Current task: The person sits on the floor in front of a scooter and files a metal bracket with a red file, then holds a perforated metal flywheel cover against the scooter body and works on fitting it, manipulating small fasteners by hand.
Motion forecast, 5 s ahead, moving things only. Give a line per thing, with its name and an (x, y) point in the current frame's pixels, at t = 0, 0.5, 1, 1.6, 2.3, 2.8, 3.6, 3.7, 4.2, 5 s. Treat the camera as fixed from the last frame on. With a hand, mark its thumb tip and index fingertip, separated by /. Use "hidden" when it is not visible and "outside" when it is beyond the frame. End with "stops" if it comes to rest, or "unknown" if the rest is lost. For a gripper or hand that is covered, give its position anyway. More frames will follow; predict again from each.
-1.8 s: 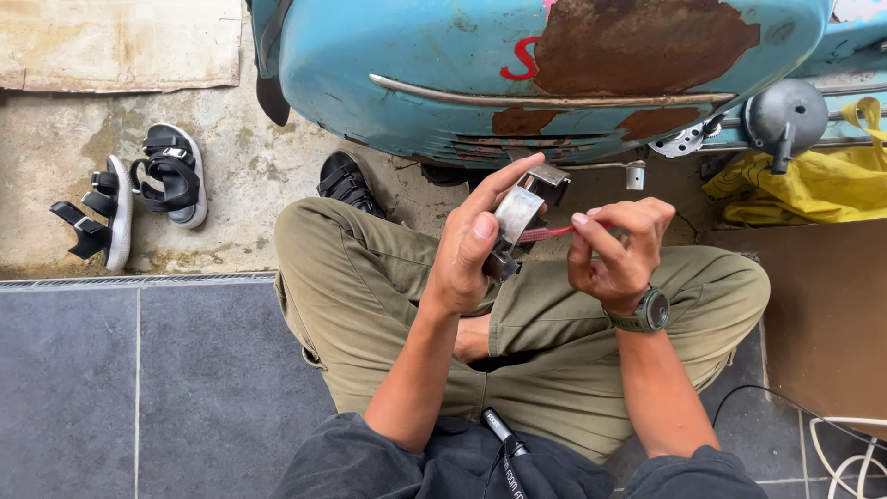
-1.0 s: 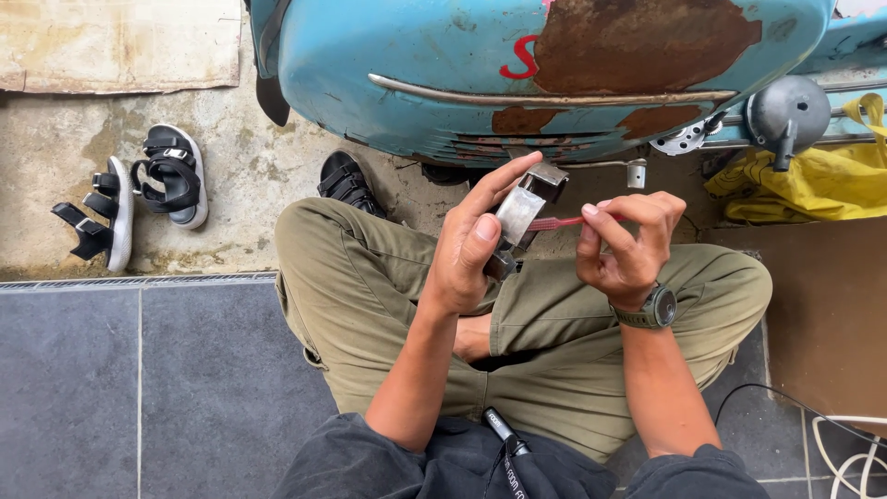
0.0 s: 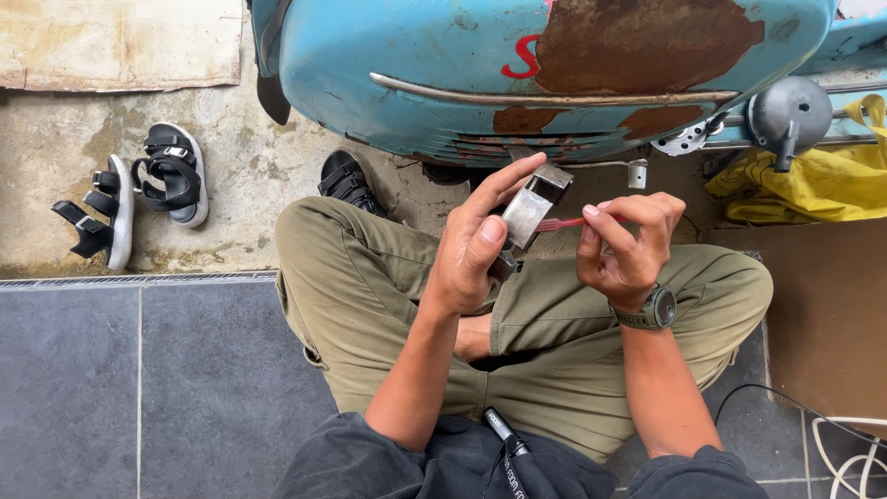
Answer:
left hand: (504, 229)/(543, 154) (503, 229)/(542, 154) (504, 229)/(543, 154) (503, 229)/(542, 154) (499, 227)/(542, 153) (500, 229)/(542, 156) (497, 221)/(541, 154) (495, 221)/(538, 157) (494, 218)/(540, 158) (496, 209)/(544, 159)

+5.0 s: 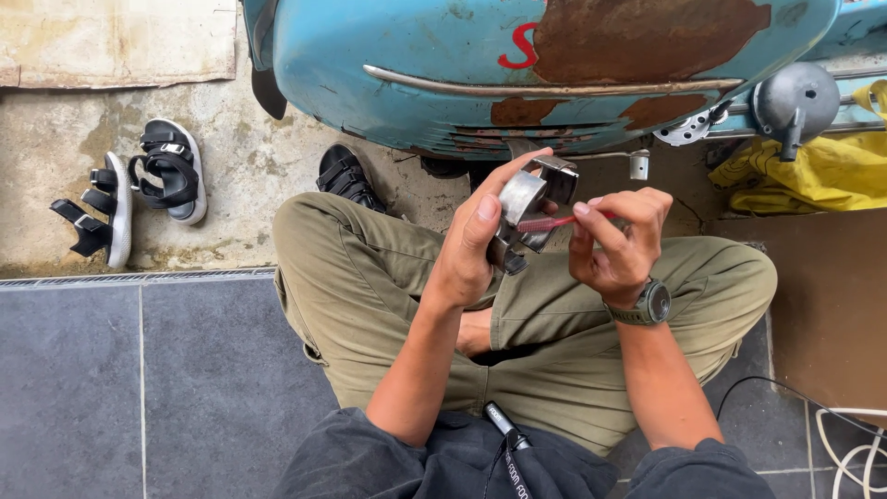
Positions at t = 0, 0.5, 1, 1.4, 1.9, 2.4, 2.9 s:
round perforated metal clutch housing: (531, 208) (531, 208) (522, 207) (530, 205) (535, 207) (551, 214) (573, 224)
red toothbrush: (572, 219) (572, 216) (586, 199) (582, 200) (574, 203) (592, 205) (603, 226)
left hand: (497, 201)/(547, 149) (501, 203)/(549, 150) (492, 202)/(536, 143) (518, 218)/(527, 133) (520, 231)/(529, 140) (538, 237)/(538, 148) (569, 260)/(533, 148)
right hand: (580, 214)/(572, 203) (578, 213)/(571, 200) (591, 200)/(585, 182) (580, 202)/(578, 183) (573, 204)/(571, 185) (578, 203)/(580, 184) (564, 210)/(570, 200)

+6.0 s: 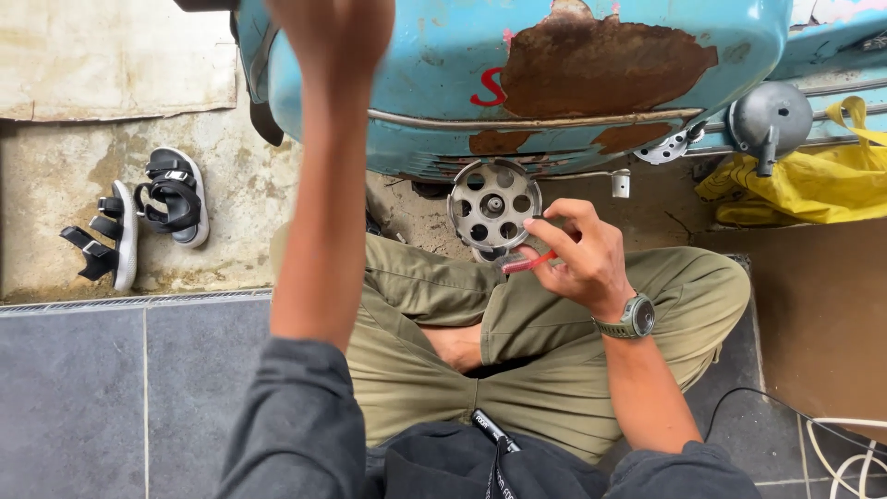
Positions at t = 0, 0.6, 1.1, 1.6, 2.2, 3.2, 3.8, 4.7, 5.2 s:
round perforated metal clutch housing: (495, 205) (497, 195) (496, 214) (491, 202) (487, 195) (467, 221) (475, 221) (477, 210) (481, 219)
red toothbrush: (546, 258) (577, 239) (572, 264) (579, 297) (546, 253) (518, 233) (522, 270) (520, 255) (511, 268)
right hand: (525, 240)/(526, 219) (553, 235)/(563, 208) (545, 262)/(560, 243) (562, 303)/(579, 292) (541, 267)/(546, 253) (505, 241)/(519, 228) (500, 264)/(514, 256) (501, 256)/(508, 243) (494, 263)/(501, 254)

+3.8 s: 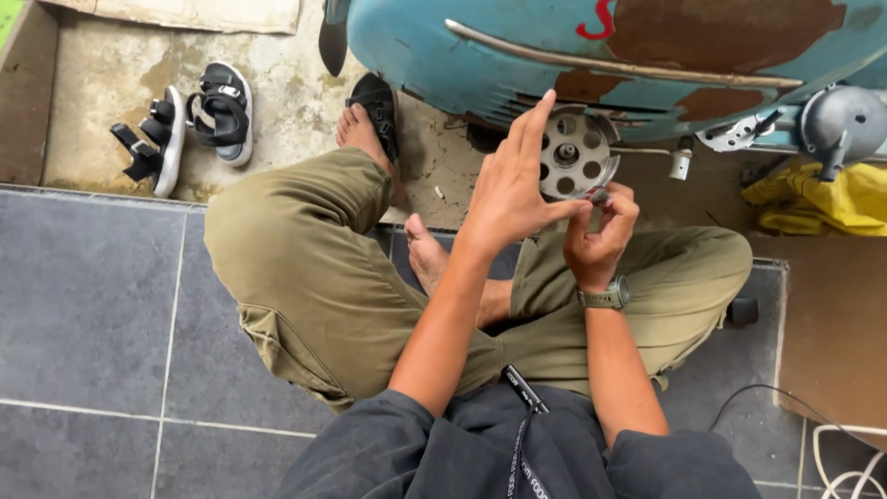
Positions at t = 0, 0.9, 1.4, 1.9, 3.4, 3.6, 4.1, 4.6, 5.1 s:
red toothbrush: (603, 208) (598, 199) (589, 208) (585, 211) (590, 209) (573, 215) (584, 211) (577, 206) (605, 192)
left hand: (585, 207)/(550, 94) (571, 199)/(547, 96) (571, 203)/(558, 96) (563, 202)/(552, 101) (550, 201)/(546, 114) stops
right hand: (583, 200)/(598, 194) (577, 199)/(590, 185) (574, 201)/(582, 194) (568, 203)/(577, 200) (576, 208)/(582, 200) (566, 210)/(571, 204) (572, 208)/(576, 203) (574, 202)/(576, 196) (596, 188)/(601, 180)

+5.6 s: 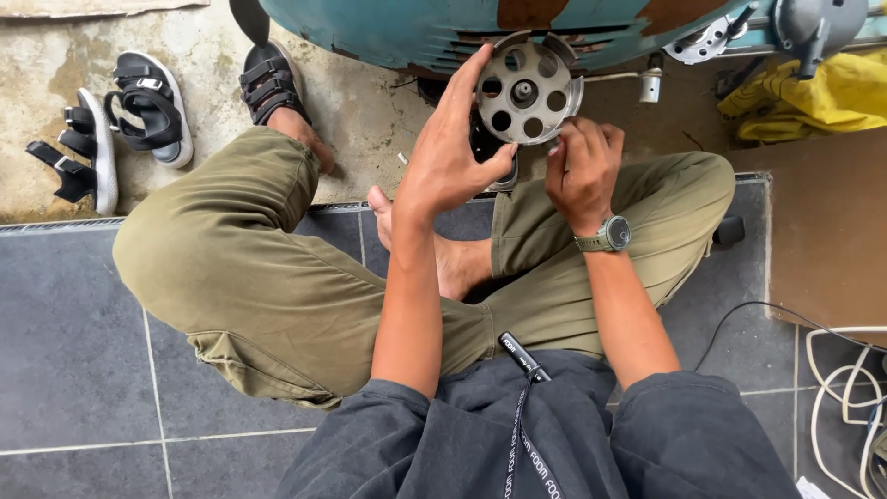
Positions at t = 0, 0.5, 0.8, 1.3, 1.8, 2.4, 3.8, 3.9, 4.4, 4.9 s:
red toothbrush: (561, 143) (553, 155) (565, 144) (540, 159) (560, 146) (563, 145) (547, 150) (562, 139) (544, 148) (552, 141)
left hand: (510, 150)/(487, 50) (509, 150)/(487, 47) (510, 150)/(487, 48) (509, 152)/(489, 49) (506, 145)/(484, 40) (531, 156)/(473, 37) (530, 144)/(480, 44) (529, 143)/(481, 44) (523, 137)/(477, 42) (518, 133)/(475, 43)
right hand: (559, 142)/(560, 124) (544, 146)/(545, 139) (550, 141)/(554, 131) (534, 153)/(537, 148) (552, 144)/(552, 129) (550, 140)/(549, 131) (537, 141)/(539, 134) (547, 136)/(549, 126) (541, 145)/(540, 132) (545, 142)/(544, 124)

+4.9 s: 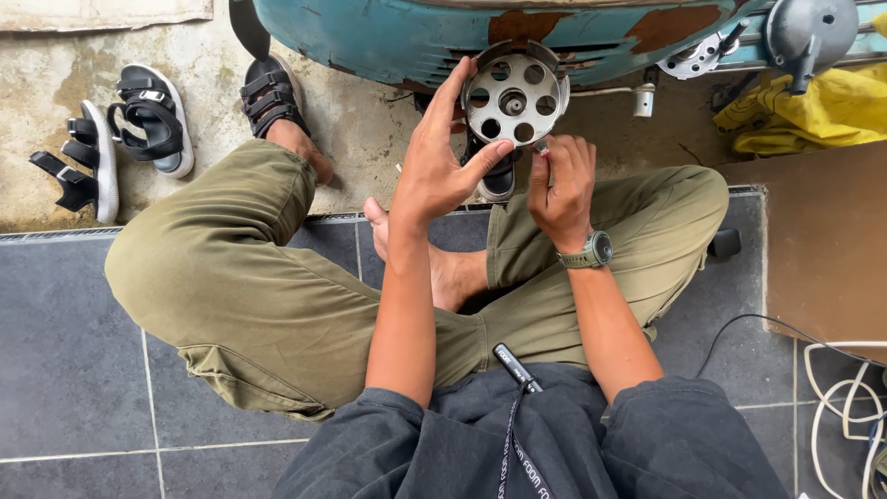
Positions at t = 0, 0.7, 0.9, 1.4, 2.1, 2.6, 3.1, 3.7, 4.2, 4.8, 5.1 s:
red toothbrush: (545, 155) (541, 157) (541, 158) (535, 160) (542, 154) (570, 138) (547, 149) (553, 145) (555, 140) (556, 142) (546, 145)

